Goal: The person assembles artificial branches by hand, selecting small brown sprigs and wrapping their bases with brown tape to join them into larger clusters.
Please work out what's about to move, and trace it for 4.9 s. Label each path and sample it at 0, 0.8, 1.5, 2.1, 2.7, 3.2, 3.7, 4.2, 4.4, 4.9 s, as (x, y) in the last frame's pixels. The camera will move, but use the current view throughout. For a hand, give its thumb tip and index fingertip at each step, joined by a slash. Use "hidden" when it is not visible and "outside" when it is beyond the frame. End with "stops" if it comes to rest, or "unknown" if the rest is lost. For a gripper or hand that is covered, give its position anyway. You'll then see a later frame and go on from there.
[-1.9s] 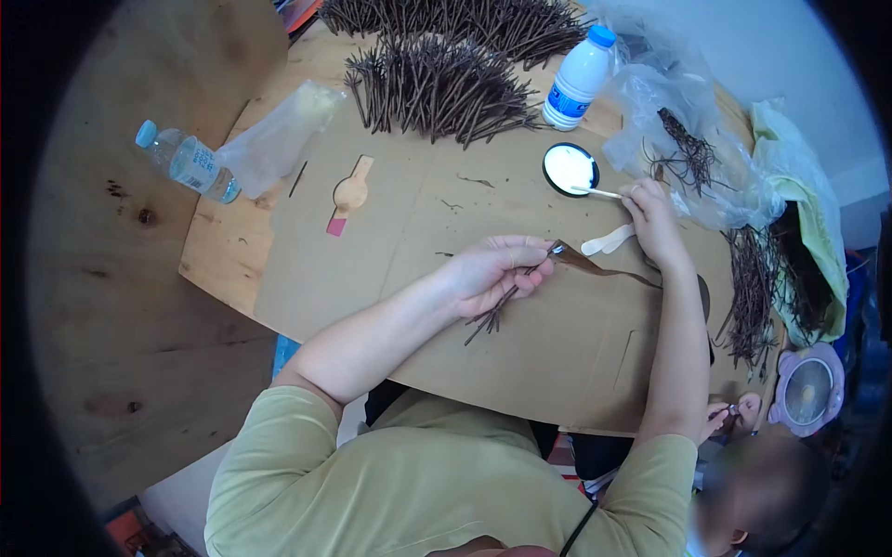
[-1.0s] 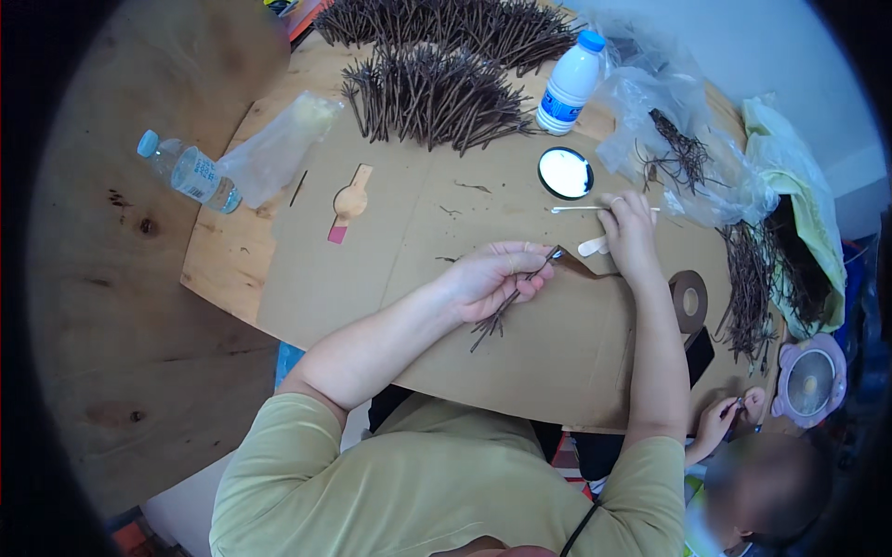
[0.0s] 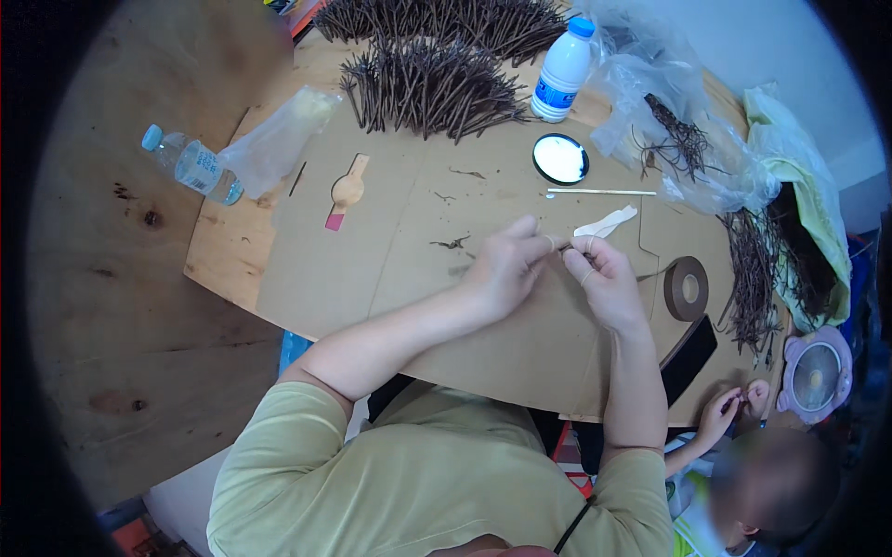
brown artificial branch sprig: (541, 256) (512, 274) (545, 269) (548, 279) (546, 278) (546, 282) (548, 289) (544, 292) (544, 294) (546, 317)
left hand: (537, 259)/(562, 235) (551, 236)/(554, 222) (552, 232)/(552, 214) (556, 242)/(554, 220) (555, 243)/(547, 224) (557, 246)/(546, 229) (555, 250)/(545, 233) (561, 262)/(550, 243) (559, 269)/(560, 243) (515, 310)/(534, 293)
right hand: (568, 254)/(563, 254) (570, 270)/(576, 238) (543, 294)/(573, 245) (542, 302)/(569, 251) (544, 301)/(562, 254) (548, 303)/(568, 253) (552, 304)/(557, 257) (549, 309)/(549, 255) (547, 313)/(547, 255) (553, 299)/(551, 250)

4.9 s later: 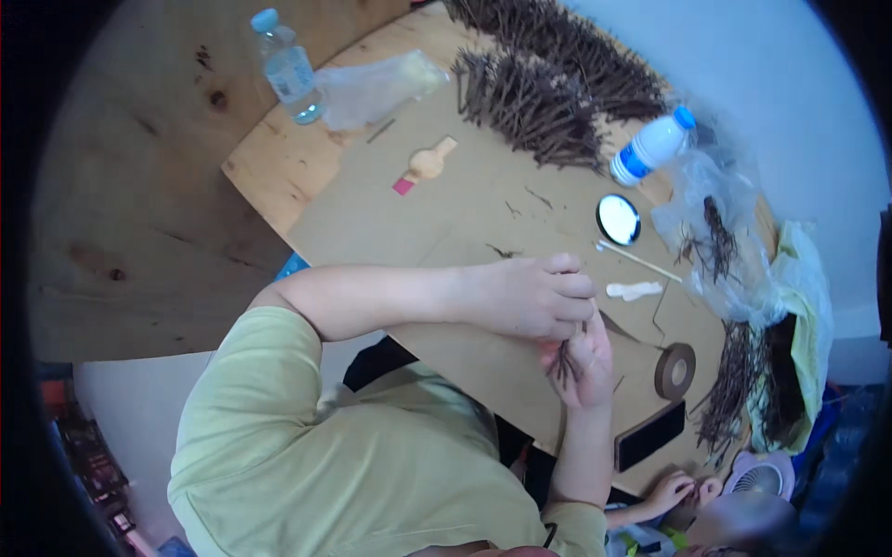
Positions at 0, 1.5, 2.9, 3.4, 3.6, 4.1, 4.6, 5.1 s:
brown artificial branch sprig: hidden hidden (585, 200) (593, 218) (596, 225) (594, 224) (586, 203) (580, 197)
left hand: (545, 331)/(568, 323) (524, 289)/(569, 286) (573, 221)/(579, 212) (584, 226)/(585, 227) (587, 228)/(593, 233) (586, 226)/(593, 229) (578, 214)/(580, 213) (575, 206)/(577, 205)
right hand: (579, 335)/(585, 293) (734, 382)/(732, 381) (659, 263)/(660, 259) (654, 269)/(656, 265) (652, 264)/(654, 260) (647, 266)/(649, 262) (657, 269)/(660, 259) (657, 273)/(662, 262)

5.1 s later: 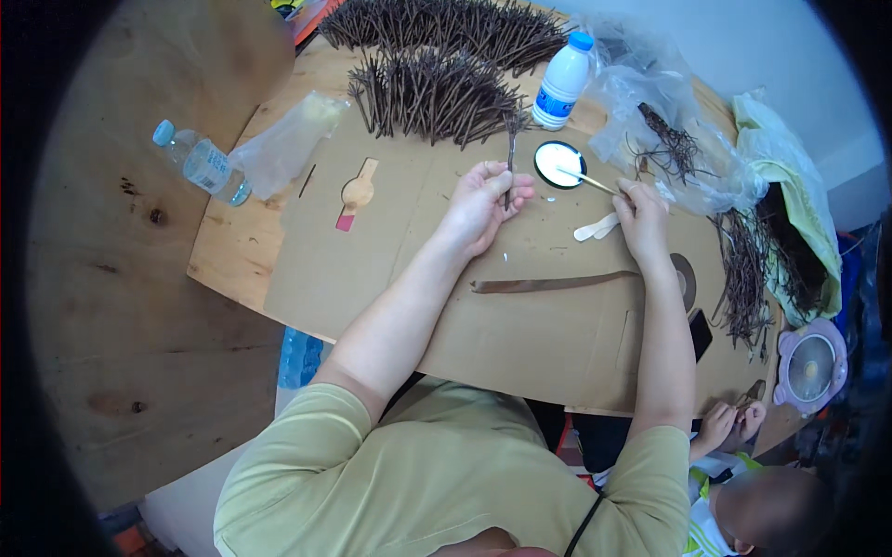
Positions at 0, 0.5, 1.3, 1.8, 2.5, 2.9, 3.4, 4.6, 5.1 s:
brown artificial branch sprig: (510, 162) (499, 154) (576, 227) (561, 234) (563, 234) (569, 246) (580, 253) (576, 243) (573, 243)
left hand: (509, 173)/(510, 171) (500, 167)/(498, 162) (566, 241)/(565, 239) (557, 220)/(554, 240) (558, 225)/(547, 244) (560, 236)/(564, 254) (566, 247)/(572, 269) (569, 250)/(578, 234) (569, 251)/(577, 233)
right hand: (619, 201)/(620, 188) (513, 302)/(513, 277) (593, 251)/(592, 246) (588, 250)/(587, 245) (576, 244)/(574, 240) (582, 246)/(575, 229) (593, 253)/(587, 239) (591, 244)/(589, 240) (589, 244)/(590, 238)

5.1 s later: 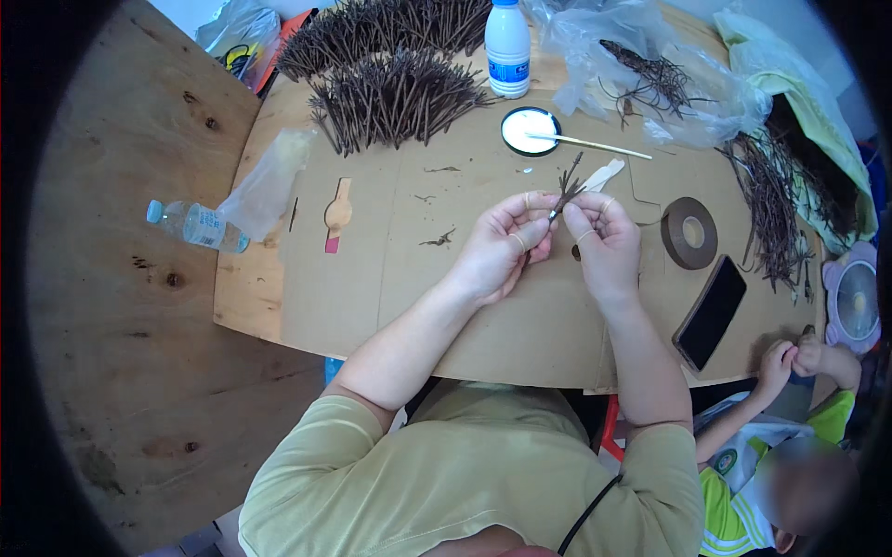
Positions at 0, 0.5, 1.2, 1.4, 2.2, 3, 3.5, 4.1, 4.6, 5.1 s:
brown artificial branch sprig: (553, 213) (551, 215) (554, 213) (552, 212) (558, 219) (559, 213) (545, 241) (549, 249) (542, 240) (542, 241)
right hand: (572, 209)/(573, 203) (571, 209)/(569, 202) (576, 207)/(572, 201) (574, 207)/(570, 201) (575, 211)/(568, 204) (575, 216)/(566, 208) (554, 237)/(552, 228) (559, 243)/(546, 244) stops

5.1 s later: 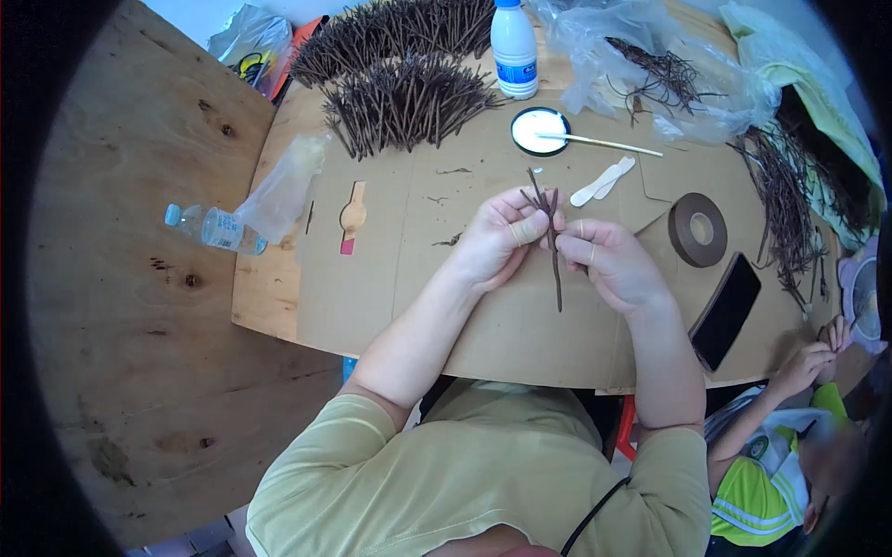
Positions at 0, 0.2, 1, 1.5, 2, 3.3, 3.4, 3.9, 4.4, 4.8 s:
brown artificial branch sprig: (552, 240) (559, 229) (561, 229) (556, 240) (543, 224) (573, 218) (582, 216) (595, 209) (568, 220) (563, 223)
left hand: (543, 219)/(557, 197) (553, 207)/(562, 182) (556, 216)/(552, 184) (552, 226)/(560, 189) (544, 209)/(543, 214) (565, 200)/(584, 202) (574, 196)/(593, 198) (588, 203)/(591, 202) (568, 211)/(572, 209) (570, 221)/(575, 211)
right hand: (563, 240)/(551, 241) (566, 231)/(558, 229) (565, 232)/(557, 230) (564, 247)/(557, 244) (565, 248)/(562, 236) (605, 233)/(590, 227) (611, 229)/(595, 220) (602, 229)/(595, 223) (578, 243)/(573, 242) (573, 246)/(568, 241)

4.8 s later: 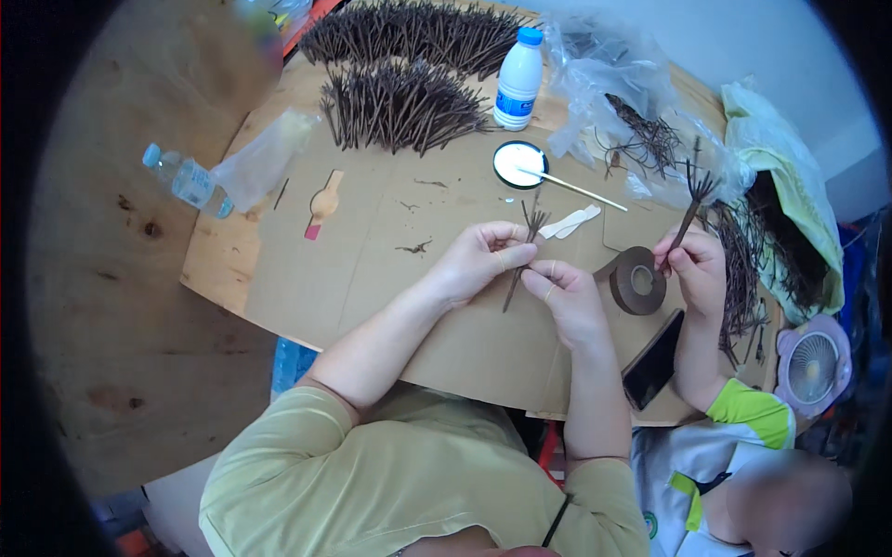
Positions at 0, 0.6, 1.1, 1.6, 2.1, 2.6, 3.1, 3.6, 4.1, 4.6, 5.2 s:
brown artificial branch sprig: (524, 253) (532, 256) (524, 260) (534, 254) (529, 256) (525, 260) (525, 249) (537, 250) (532, 247) (529, 243) (529, 235)
roll of brown floral tape: (638, 280) (627, 281) (623, 283) (623, 282) (626, 280) (627, 279) (629, 278) (625, 278) (622, 276) stops
right hand: (529, 276)/(525, 270) (530, 281)/(526, 273) (532, 287)/(526, 278) (531, 280)/(526, 273) (526, 282)/(522, 282) (524, 288)/(521, 287) (527, 290)/(522, 283) (535, 287)/(531, 285) (534, 291)/(530, 287) (532, 290)/(525, 288) (537, 288)/(532, 284)

